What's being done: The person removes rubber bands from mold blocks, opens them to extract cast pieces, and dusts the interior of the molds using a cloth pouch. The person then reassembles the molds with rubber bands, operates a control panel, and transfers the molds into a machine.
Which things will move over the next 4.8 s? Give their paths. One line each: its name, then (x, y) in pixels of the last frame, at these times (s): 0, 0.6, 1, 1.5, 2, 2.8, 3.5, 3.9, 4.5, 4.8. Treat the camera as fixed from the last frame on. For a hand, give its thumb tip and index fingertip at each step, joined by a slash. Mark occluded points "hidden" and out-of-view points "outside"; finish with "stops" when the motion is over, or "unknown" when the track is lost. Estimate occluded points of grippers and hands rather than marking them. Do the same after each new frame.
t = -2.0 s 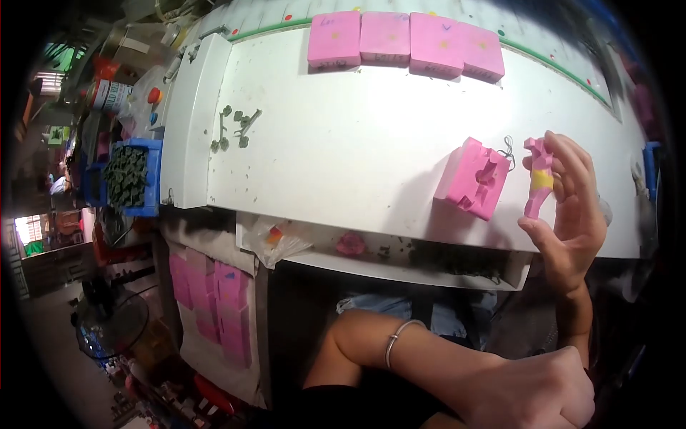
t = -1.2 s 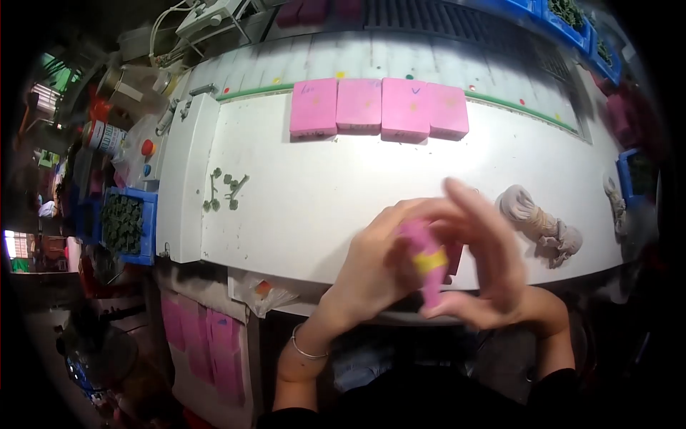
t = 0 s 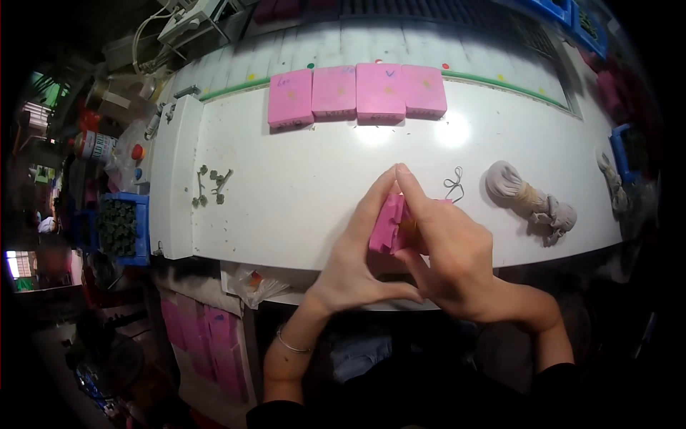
pink mold block with round hole: (390, 224) (384, 241) (386, 237) (389, 237) (390, 238) (390, 238) (390, 238) (392, 238) (423, 259) (406, 239)
dark rubber band: (453, 191) (453, 191) (453, 191) (454, 195) (453, 224) (447, 286) (454, 308) (467, 247) (440, 254) (420, 231)
left hand: (419, 262)/(393, 178) (392, 268)/(387, 210) (392, 262)/(384, 217) (400, 256)/(384, 213) (396, 306)/(400, 294) (443, 301)/(439, 264) (442, 325)/(447, 319) (398, 253)/(359, 212) (422, 280)/(406, 240) (411, 261)/(390, 225)
right hand: (411, 242)/(401, 172) (419, 263)/(403, 198) (412, 253)/(400, 212) (461, 198)/(462, 176) (450, 207)/(456, 201) (460, 302)/(460, 298) (455, 300)/(451, 266) (456, 264)/(465, 239) (440, 276)/(438, 226) (461, 235)/(453, 204)

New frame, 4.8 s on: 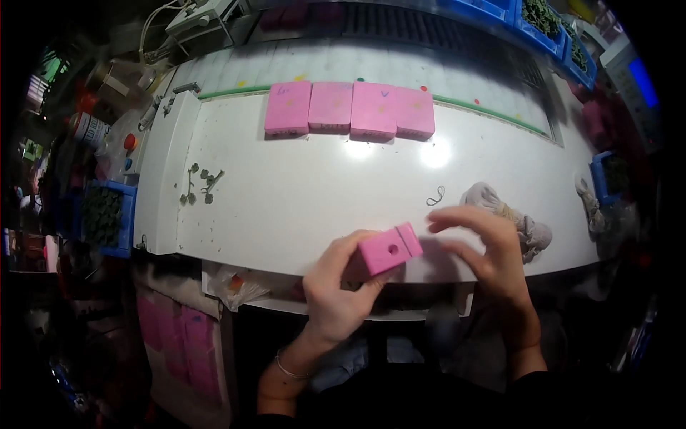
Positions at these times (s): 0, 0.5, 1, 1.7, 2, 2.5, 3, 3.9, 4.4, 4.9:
pink mold block with round hole: (390, 249) (388, 246) (388, 246) (388, 246) (388, 246) (380, 245) (391, 259) (390, 226) (352, 212) (356, 212)
dark rubber band: (404, 241) (401, 238) (401, 238) (401, 238) (401, 238) (388, 249) (376, 260) hidden hidden hidden
dark rubber band: (436, 196) (431, 230) (435, 279) (433, 265) (446, 294) (433, 233) (422, 249) hidden hidden hidden
left hand: (394, 270)/(376, 235) (391, 287)/(382, 265) (426, 283)/(427, 270) (422, 285)/(424, 277) (415, 295)/(411, 291) (400, 285)/(382, 266) (383, 282)/(368, 239) (350, 217)/(367, 208) (322, 204)/(356, 187) (324, 207)/(358, 191)
right hand: (441, 247)/(436, 218) (439, 231)/(439, 226) (443, 276)/(437, 273) (429, 286)/(429, 274) (456, 305)/(449, 304) (423, 246)/(417, 209) (409, 274)/(407, 227) (585, 151)/(589, 128) (638, 130)/(647, 121) (642, 128)/(646, 120)

